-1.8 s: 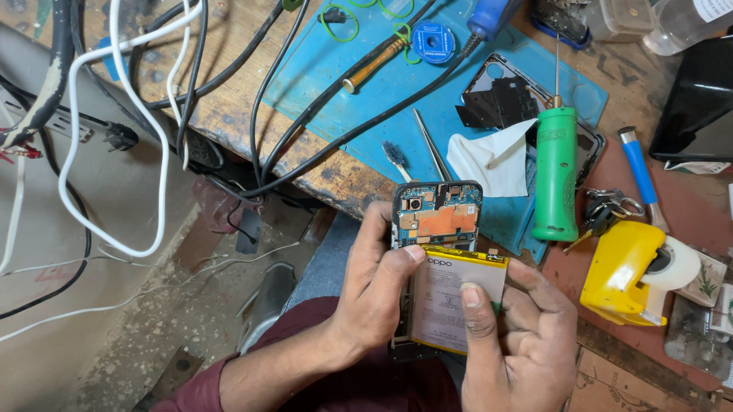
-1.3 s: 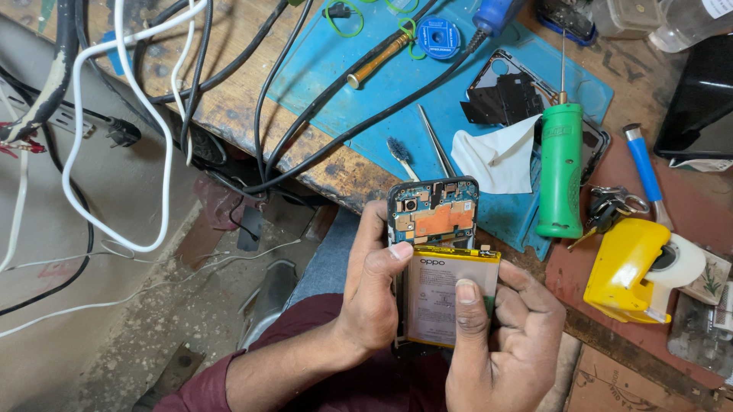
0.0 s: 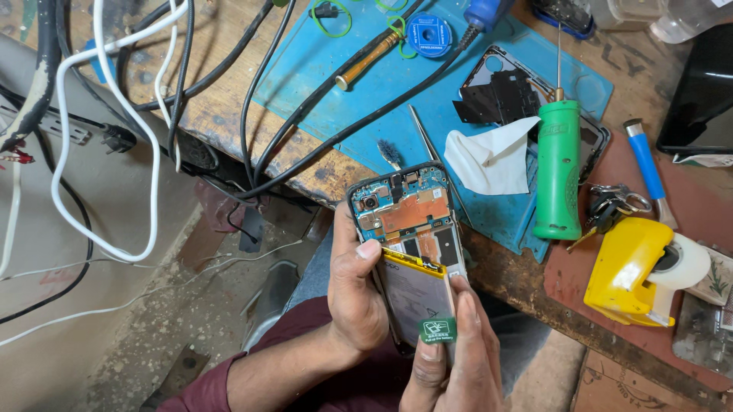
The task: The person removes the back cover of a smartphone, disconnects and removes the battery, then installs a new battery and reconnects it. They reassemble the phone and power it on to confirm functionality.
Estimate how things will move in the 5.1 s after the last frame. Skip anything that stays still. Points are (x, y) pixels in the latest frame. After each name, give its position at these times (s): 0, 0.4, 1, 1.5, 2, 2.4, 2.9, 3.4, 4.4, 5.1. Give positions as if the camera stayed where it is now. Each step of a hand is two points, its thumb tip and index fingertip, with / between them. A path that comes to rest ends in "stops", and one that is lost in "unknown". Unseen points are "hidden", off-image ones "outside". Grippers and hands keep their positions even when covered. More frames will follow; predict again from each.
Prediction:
black smartphone with open back: (413, 246) (421, 234) (420, 234) (426, 237) (430, 240) (420, 245) (408, 258) (384, 244) (394, 261) (401, 267)
Oppo battery with yellow edges: (416, 300) (437, 291) (438, 292) (442, 296) (448, 297) (441, 305) (366, 333) (322, 397) (489, 325) (499, 317)
left hand: (365, 242)/(385, 194) (375, 242)/(397, 212) (376, 240)/(400, 211) (379, 241)/(404, 208) (384, 245)/(409, 209) (369, 247)/(448, 210) (349, 256)/(459, 225) (314, 239)/(410, 191) (408, 285)/(440, 213) (432, 328)/(438, 221)
right hand: (431, 336)/(474, 296) (464, 316)/(485, 285) (470, 310)/(483, 288) (458, 310)/(481, 273) (469, 313)/(485, 280) (461, 334)/(468, 302) (379, 376)/(379, 365) outside/(389, 391) (547, 355)/(522, 288) (515, 336)/(560, 298)

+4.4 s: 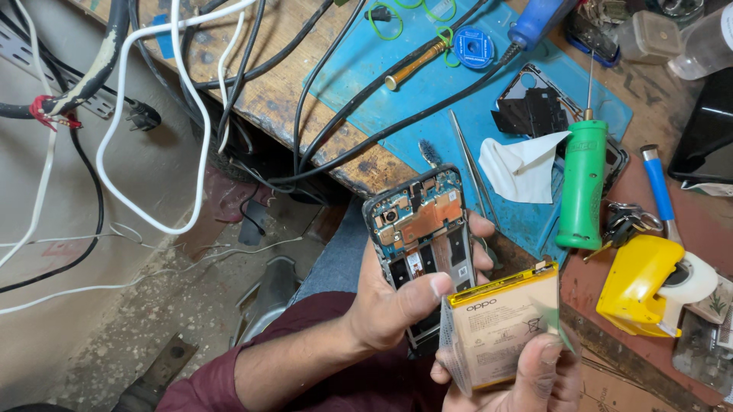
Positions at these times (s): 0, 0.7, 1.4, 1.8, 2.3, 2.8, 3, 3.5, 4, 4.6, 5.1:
black smartphone with open back: (421, 256) (427, 263) (421, 304) (404, 287) (401, 295) (362, 286) (380, 258) (386, 240) (421, 238) stops
Oppo battery with yellow edges: (504, 326) (509, 321) (602, 367) (585, 368) (563, 368) (538, 369) (671, 367) (470, 317) (434, 303) (434, 298) (435, 296)
left hand: (438, 280)/(466, 215) (457, 323)/(463, 223) (436, 388)/(442, 243) (344, 411)/(391, 247) outside/(346, 269) (332, 281)/(389, 220) (303, 316)/(395, 192) (306, 277)/(417, 190) (318, 216)/(470, 217) (330, 232)/(467, 218) (331, 240)/(468, 215)
right hand: (562, 356)/(535, 294) (525, 339)/(569, 306) (531, 377)/(578, 358) (488, 351)/(524, 327) (450, 339)/(475, 309) (588, 392)/(599, 348) (626, 396)/(630, 348) (524, 344)/(529, 306) (475, 324)/(485, 299) (475, 308)/(491, 281) (466, 293)/(489, 282)

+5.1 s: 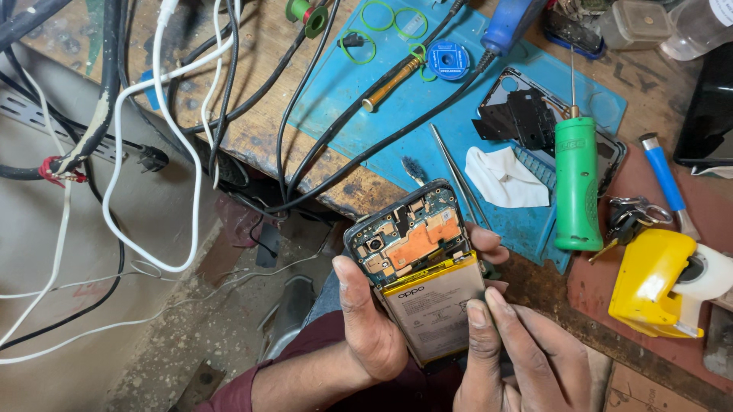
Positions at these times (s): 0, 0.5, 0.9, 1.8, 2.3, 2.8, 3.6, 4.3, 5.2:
black smartphone with open back: (417, 254) (410, 267) (408, 261) (414, 268) (405, 267) (404, 267) (397, 252) (402, 246) (457, 301)
Oppo battery with yellow edges: (439, 309) (435, 305) (425, 306) (429, 326) (581, 380) (551, 354) (430, 283) (422, 287) (444, 347)
left hand: (326, 263)/(463, 224) (436, 291)/(461, 226) (422, 286)/(454, 227) (367, 276)/(457, 232) (355, 272)/(443, 212) (340, 266)/(453, 227) (313, 271)/(437, 215) (319, 259)/(452, 224) (396, 273)/(476, 242)
right hand: (471, 304)/(492, 292) (468, 303)/(486, 295) (455, 307)/(476, 298) (450, 359)/(474, 353) (619, 384)/(589, 342) (503, 355)/(518, 295) (417, 328)/(447, 288) (415, 326)/(435, 282) (496, 306)/(501, 269)

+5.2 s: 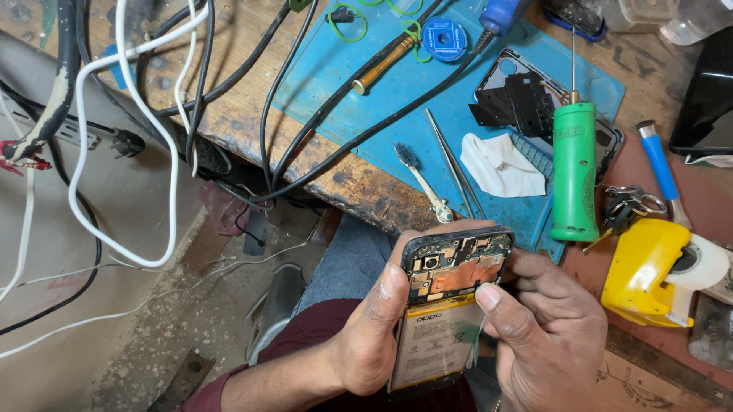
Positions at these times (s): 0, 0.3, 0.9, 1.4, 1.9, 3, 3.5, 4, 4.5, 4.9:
black smartphone with open back: (449, 292) (447, 291) (435, 300) (370, 322) (411, 336) (427, 317) (450, 282) (455, 260) stops
Oppo battery with yellow edges: (438, 341) (435, 340) (416, 349) (397, 357) hidden hidden hidden hidden hidden hidden
left hand: (388, 266)/(470, 232) (389, 264)/(459, 240) (415, 292)/(403, 209) (350, 345)/(379, 315) (418, 325)/(430, 299) (459, 307)/(465, 276) (503, 262)/(500, 245) (516, 236)/(507, 226) (523, 237)/(515, 228) (520, 238)/(514, 226)
right hand: (488, 296)/(493, 259) (484, 290)/(494, 249) (431, 356)/(462, 333) (404, 370)/(418, 365) (456, 378)/(448, 364) (475, 357)/(466, 342) (499, 310)/(481, 300) (499, 284)/(480, 272) stops

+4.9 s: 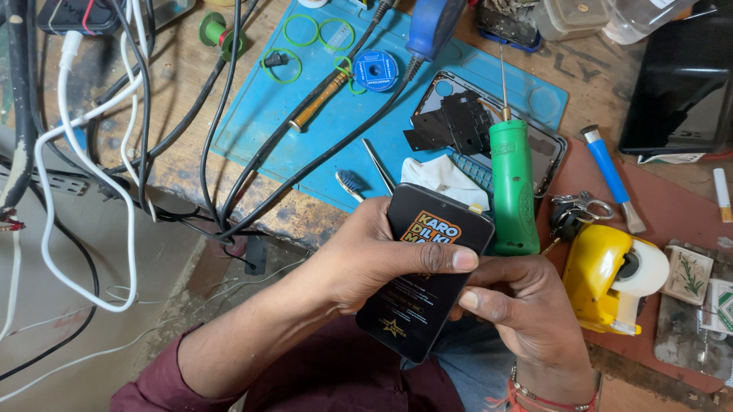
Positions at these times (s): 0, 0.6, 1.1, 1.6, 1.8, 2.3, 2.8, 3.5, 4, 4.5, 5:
black smartphone with open back: (423, 276) (423, 275) (423, 275) (423, 275) (423, 275) (424, 274) (393, 274) (333, 247) (346, 239) (321, 308) (416, 343)
Oppo battery with yellow edges: hidden hidden hidden hidden hidden hidden hidden hidden hidden (352, 342) (445, 349)
white and teal toothbrush: (353, 188) (353, 188) (353, 188) (353, 188) (353, 188) (353, 188) (353, 188) (409, 254) (584, 192) stops
left hand: (464, 257)/(467, 242) (466, 258)/(466, 244) (463, 257)/(467, 242) (466, 257)/(467, 242) (465, 257)/(467, 243) (464, 257)/(466, 243) (416, 257)/(424, 231) (267, 186)/(296, 191) (275, 172)/(309, 180) (258, 253)/(312, 247) (360, 318)/(367, 289)
right hand: (473, 297)/(458, 287) (474, 295)/(458, 287) (476, 294)/(459, 284) (474, 295)/(459, 285) (476, 295)/(461, 285) (474, 293)/(458, 283) (465, 268)/(461, 250) (430, 270)/(447, 254) (603, 237)/(638, 223) (383, 365)/(392, 366) (449, 378)/(501, 355)

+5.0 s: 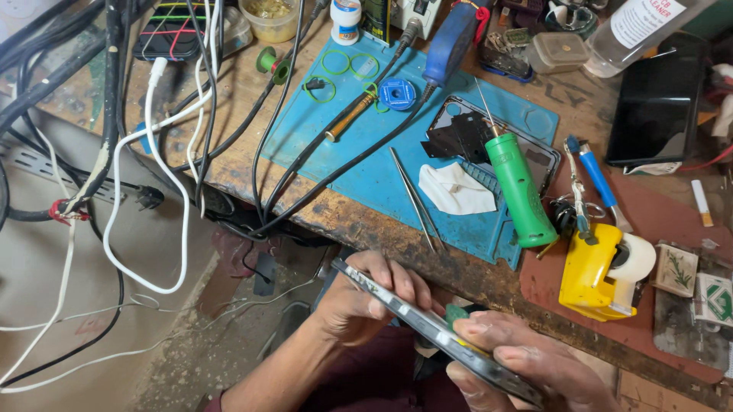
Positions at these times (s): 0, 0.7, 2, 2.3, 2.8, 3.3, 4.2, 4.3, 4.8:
black smartphone with open back: (433, 332) (452, 341) (450, 349) (450, 351) (441, 358) (398, 351) (394, 345) (395, 342) (399, 350)
Oppo battery with yellow edges: (460, 336) (437, 322) (429, 322) (429, 323) (422, 328) (409, 352) (406, 361) (407, 357) (416, 353)
left hand: (381, 311)/(387, 285) (409, 320)/(414, 299) (411, 321)/(418, 302) (408, 322)/(416, 303) (408, 321)/(415, 305) (385, 318)/(393, 307) (361, 307)/(370, 299) (363, 310)/(372, 297) (378, 322)/(389, 304)
right hand: (465, 365)/(513, 337) (454, 361)/(480, 330) (439, 362)/(474, 335) (441, 363)/(473, 335) (438, 372)/(472, 344) outside/(426, 401) outside/(459, 408) outside/(462, 403) (470, 406)/(472, 405)

